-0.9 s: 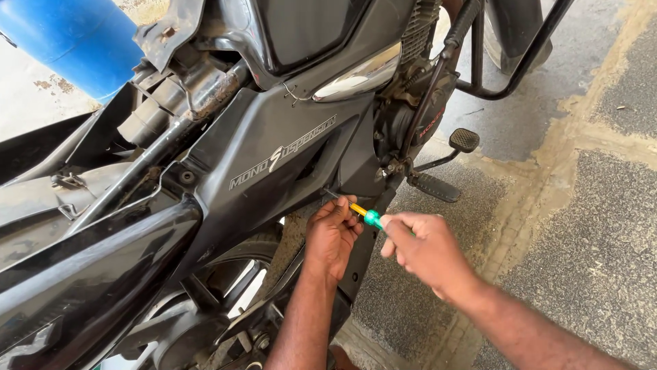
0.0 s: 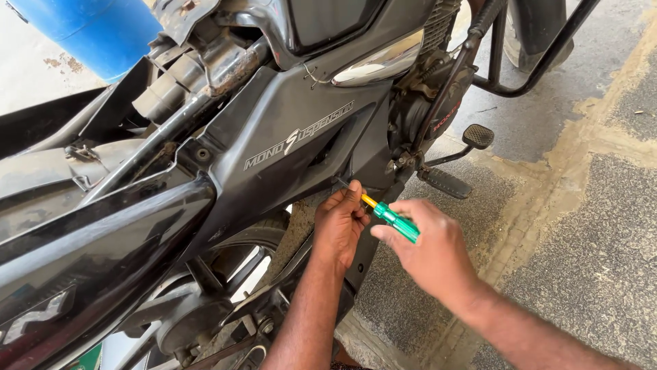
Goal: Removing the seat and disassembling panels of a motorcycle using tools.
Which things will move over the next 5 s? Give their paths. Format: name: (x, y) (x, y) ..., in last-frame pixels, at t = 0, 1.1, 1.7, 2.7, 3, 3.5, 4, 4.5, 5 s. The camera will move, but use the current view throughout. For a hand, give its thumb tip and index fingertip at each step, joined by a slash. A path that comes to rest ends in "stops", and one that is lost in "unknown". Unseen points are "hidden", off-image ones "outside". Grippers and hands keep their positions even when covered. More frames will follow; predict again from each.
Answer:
right hand: (382, 228)/(394, 212) (389, 222)/(395, 209) (385, 222)/(393, 200) (390, 220)/(390, 216) (385, 220)/(387, 220) (378, 224)/(390, 206) (384, 232)/(384, 219) (390, 225)/(381, 227) (386, 202)/(376, 221)

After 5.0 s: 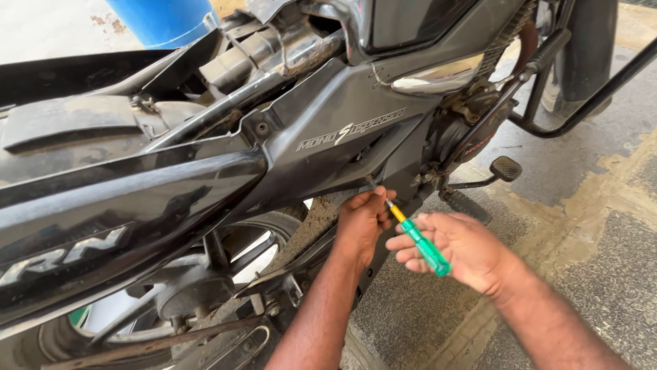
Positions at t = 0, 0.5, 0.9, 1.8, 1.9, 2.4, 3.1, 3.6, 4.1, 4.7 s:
green-handled screwdriver with yellow collar: (406, 223) (404, 222) (408, 216) (405, 215) (407, 217) (425, 210) (401, 184) (389, 185) (385, 189) (383, 186)
left hand: (383, 189)/(393, 195) (388, 187)/(395, 199) (380, 182)/(387, 187) (359, 182)/(372, 180) (359, 183)/(372, 179) (361, 179)/(370, 179) (360, 184)/(357, 181) (341, 182)/(358, 179) (332, 180)/(352, 189) (334, 181)/(351, 181)
right hand: (417, 210)/(401, 227) (414, 217)/(402, 222) (417, 221)/(410, 220) (408, 230)/(415, 215) (411, 229)/(417, 216) (427, 227)/(435, 211) (386, 203)/(391, 190) (375, 196)/(377, 180) (368, 197)/(379, 181) (367, 191)/(377, 180)

